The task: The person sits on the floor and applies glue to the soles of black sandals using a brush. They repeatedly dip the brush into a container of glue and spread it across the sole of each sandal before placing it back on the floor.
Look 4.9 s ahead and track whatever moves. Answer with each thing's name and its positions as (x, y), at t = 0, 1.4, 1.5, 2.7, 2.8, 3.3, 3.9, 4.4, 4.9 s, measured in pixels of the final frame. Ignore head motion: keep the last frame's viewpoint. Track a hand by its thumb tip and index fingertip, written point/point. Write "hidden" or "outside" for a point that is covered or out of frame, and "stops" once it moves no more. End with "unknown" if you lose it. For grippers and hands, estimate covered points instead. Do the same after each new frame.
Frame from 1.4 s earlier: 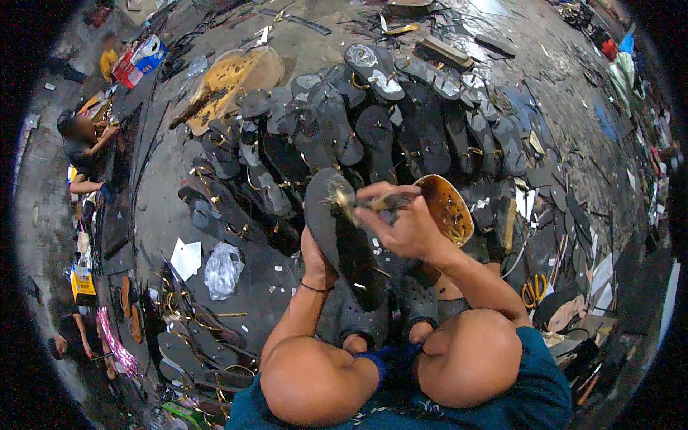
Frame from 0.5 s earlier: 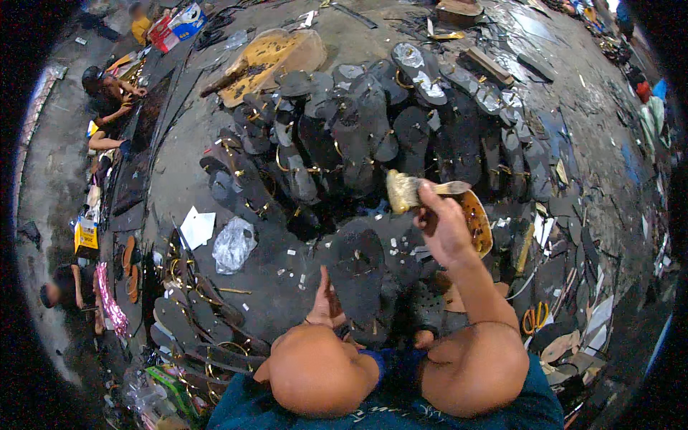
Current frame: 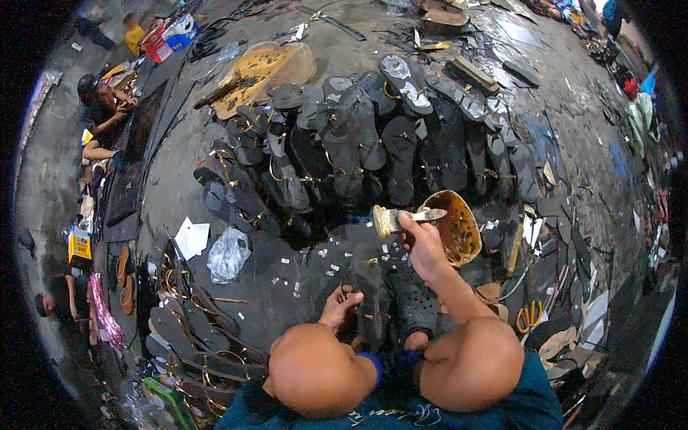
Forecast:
wooden glue brush: (406, 218) (358, 241) (404, 218) (493, 210) (485, 227) (463, 223) (476, 258) (397, 209) (405, 199)
black sandal with gold strap: (369, 296) (331, 191) (324, 190) hidden hidden hidden hidden hidden hidden
black sandal with gold strap: hidden hidden hidden hidden (156, 348) (223, 298) (357, 276) (360, 235) (358, 229)
left hand: (355, 312)/(377, 316) (324, 192)/(347, 185) (309, 181)/(334, 170) (195, 297)/(177, 293) (169, 331)/(149, 327) (226, 304)/(204, 292) (375, 276)/(374, 255) (333, 207)/(355, 204) (333, 206)/(348, 202)
right hand: (403, 216)/(397, 217) (347, 260)/(346, 247) (382, 226)/(382, 222) (487, 202)/(478, 201) (480, 221)/(471, 218) (464, 220)/(466, 213) (466, 264)/(470, 258) (381, 220)/(386, 208) (389, 204)/(394, 194)

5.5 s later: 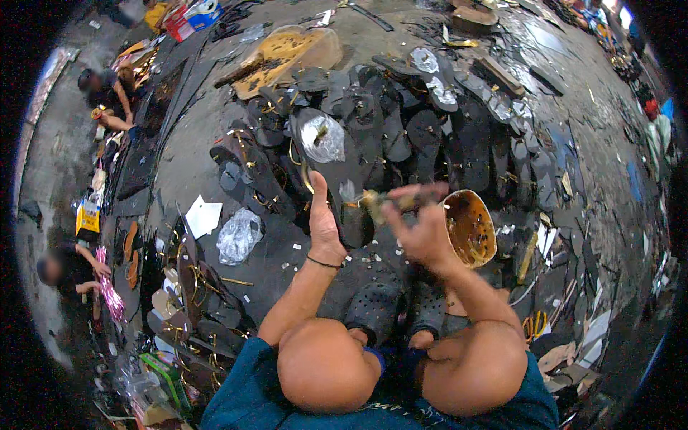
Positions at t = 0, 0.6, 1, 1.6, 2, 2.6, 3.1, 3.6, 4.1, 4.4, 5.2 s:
wooden glue brush: (400, 199) (439, 178) (426, 200) (476, 214) (490, 249) (494, 200) (412, 220) (413, 213) (403, 209) (431, 191) (409, 210)
black sandal with gold strap: (333, 175) (345, 167) (283, 149) hidden hidden hidden hidden hidden hidden hidden hidden
black sandal with gold strap: hidden hidden hidden (193, 265) (368, 260) (379, 243) (387, 234) (385, 229) (368, 182) (385, 174) (354, 169)
left hand: (312, 178)/(360, 180) (322, 169)/(364, 173) (261, 152)/(285, 140) (196, 293)/(183, 285) (353, 263)/(349, 242) (396, 246)/(390, 223) (364, 201)/(388, 197) (365, 193)/(381, 203) (341, 196)/(378, 198) (347, 175)/(392, 180) (323, 167)/(364, 164)
right hand: (389, 208)/(396, 197) (420, 181)/(426, 175) (404, 209)/(408, 199) (472, 212)/(484, 213) (483, 267)/(494, 260) (508, 196)/(492, 193) (398, 233)/(403, 221) (404, 216)/(402, 210) (386, 217)/(393, 204) (415, 194)/(418, 187) (391, 215)/(399, 207)

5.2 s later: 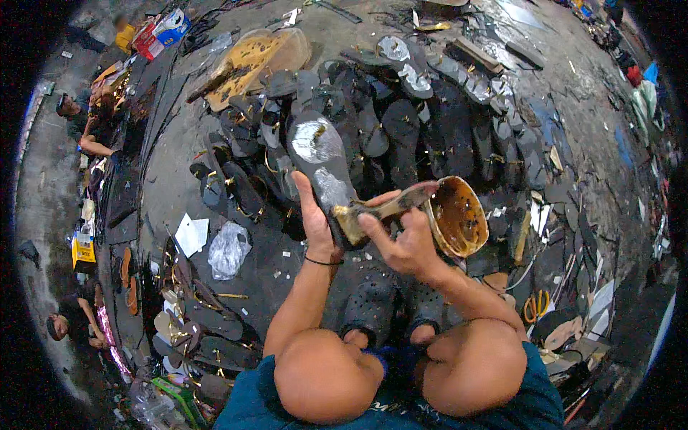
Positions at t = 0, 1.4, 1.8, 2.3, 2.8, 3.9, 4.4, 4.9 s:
wooden glue brush: (385, 210) (480, 225) (490, 229) (478, 237) (486, 235) (405, 182) (417, 199) (401, 184)
black sandal with gold strap: hidden hidden (221, 319) (319, 284) (357, 264) (363, 232) (341, 283) (324, 181)
left hand: (292, 176)/(335, 167) (231, 319)/(210, 324) (242, 320)/(212, 316) (312, 304)/(301, 281) (377, 269)/(368, 250) (335, 205)/(359, 196) (311, 241)/(362, 244) (285, 178)/(331, 172)
right hand: (367, 217)/(374, 208) (473, 227)/(481, 222) (478, 235)/(491, 230) (471, 250)/(485, 244) (476, 246)/(482, 235) (383, 200)/(389, 188) (414, 197)/(406, 194) (385, 194)/(391, 189)

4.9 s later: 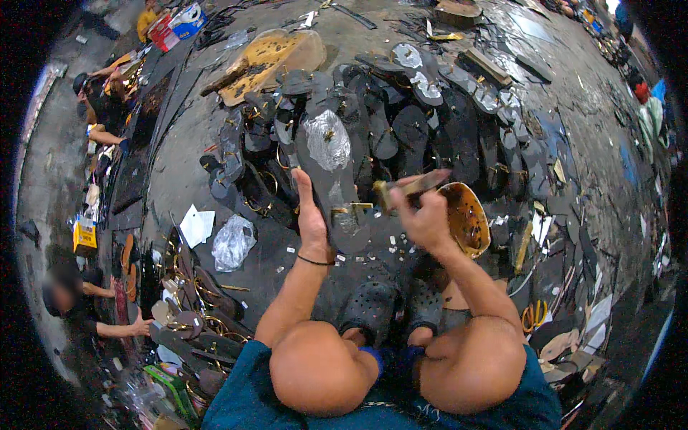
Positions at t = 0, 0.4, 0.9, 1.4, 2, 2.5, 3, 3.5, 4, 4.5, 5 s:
wooden glue brush: (409, 186) (381, 221) (395, 228) (431, 150) (482, 204) (501, 257) (396, 181) (409, 199) (424, 192) (363, 222) (411, 210)
black sandal with gold strap: (335, 177) (335, 177) (319, 177) (385, 107) (402, 114) stops
black sandal with gold strap: hidden hidden hidden hidden (227, 264) (366, 280) (371, 232) (380, 240) (344, 266) (347, 166) (318, 167)
left hand: (296, 173)/(340, 171) (299, 173)/(342, 173) (278, 177)/(318, 165) (277, 251)/(264, 242) (236, 289)/(226, 282) (369, 294)/(375, 277) (344, 190)/(365, 180) (347, 199)/(368, 198) (329, 234)/(360, 234) (328, 174)/(361, 179) (287, 170)/(330, 165)
right hand: (392, 195)/(398, 191) (365, 232)/(369, 220) (377, 238)/(381, 237) (416, 147)/(422, 153) (478, 204)/(484, 204) (488, 263)/(498, 258) (381, 193)/(387, 175) (394, 202)/(401, 195) (429, 187)/(417, 187) (349, 241)/(351, 230) (397, 210)/(397, 215)

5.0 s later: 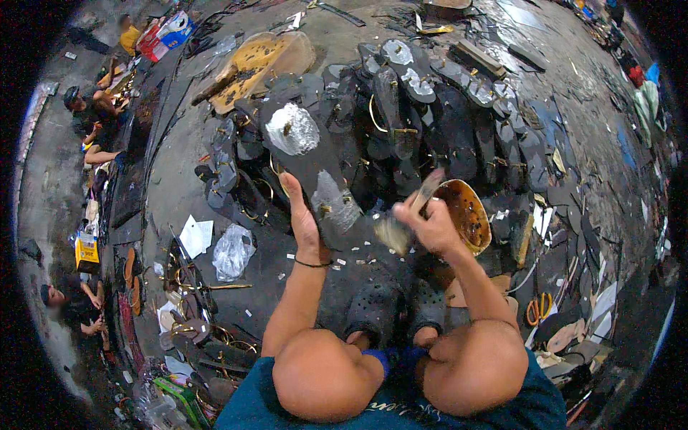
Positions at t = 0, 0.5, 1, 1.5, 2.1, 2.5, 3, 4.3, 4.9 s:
wooden glue brush: (411, 210) (400, 231) (390, 234) (429, 182) (388, 237) (477, 89) (481, 172) (543, 200) (526, 211)
black sandal with gold strap: (312, 172) (332, 167) (335, 166) (326, 173) (333, 170) (449, 57) hidden hidden hidden
black sandal with gold strap: hidden hidden hidden hidden hidden hidden hidden (171, 254) (186, 258)
left hand: (280, 177)/(324, 169) (340, 200)/(350, 192) (302, 180)/(330, 163) (311, 179)/(335, 167) (317, 173)/(340, 161) (287, 236)/(312, 244) (241, 286)/(237, 285) (183, 280)/(177, 278) (161, 273)/(164, 264)
right hand: (396, 210)/(397, 215) (387, 230)/(381, 231) (377, 234)/(376, 234) (402, 192)/(404, 185) (383, 231)/(383, 227) (467, 78)/(469, 88) (471, 169)/(472, 165) (533, 194)/(536, 195) (521, 209)/(526, 216)

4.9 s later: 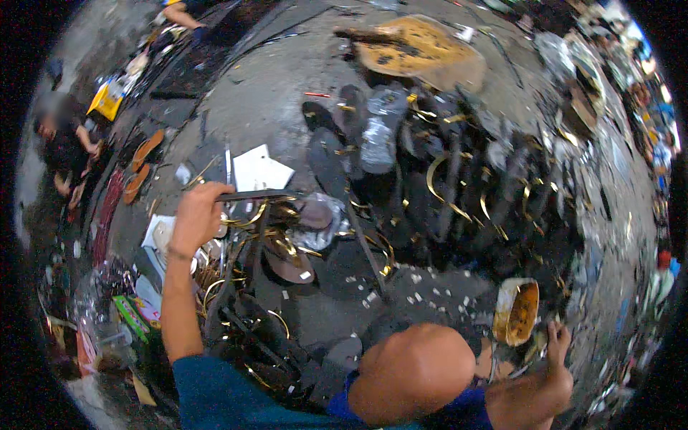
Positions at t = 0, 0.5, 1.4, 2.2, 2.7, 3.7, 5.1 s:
wooden glue brush: (556, 328) (534, 299) (542, 308) (547, 285) (532, 278) (507, 292) (538, 329)
black sandal with gold strap: (256, 198) (412, 295) (433, 276) (474, 293) (435, 308) (479, 226) hidden
black sandal with gold strap: (368, 253) (368, 253) (368, 253) (368, 253) (368, 253) (368, 253) (411, 308)
left hand: (217, 203)/(228, 194) (411, 308)/(436, 298) (458, 276)/(457, 262) (483, 266)/(491, 264) (450, 270)/(476, 281) (479, 226)/(503, 246) (398, 313)/(396, 292)
right hand: (554, 325)/(553, 332) (529, 296)/(534, 295) (536, 311)/(537, 301) (531, 290)/(534, 285) (538, 277)/(531, 274) (510, 298)/(506, 291) (534, 328)/(537, 328)

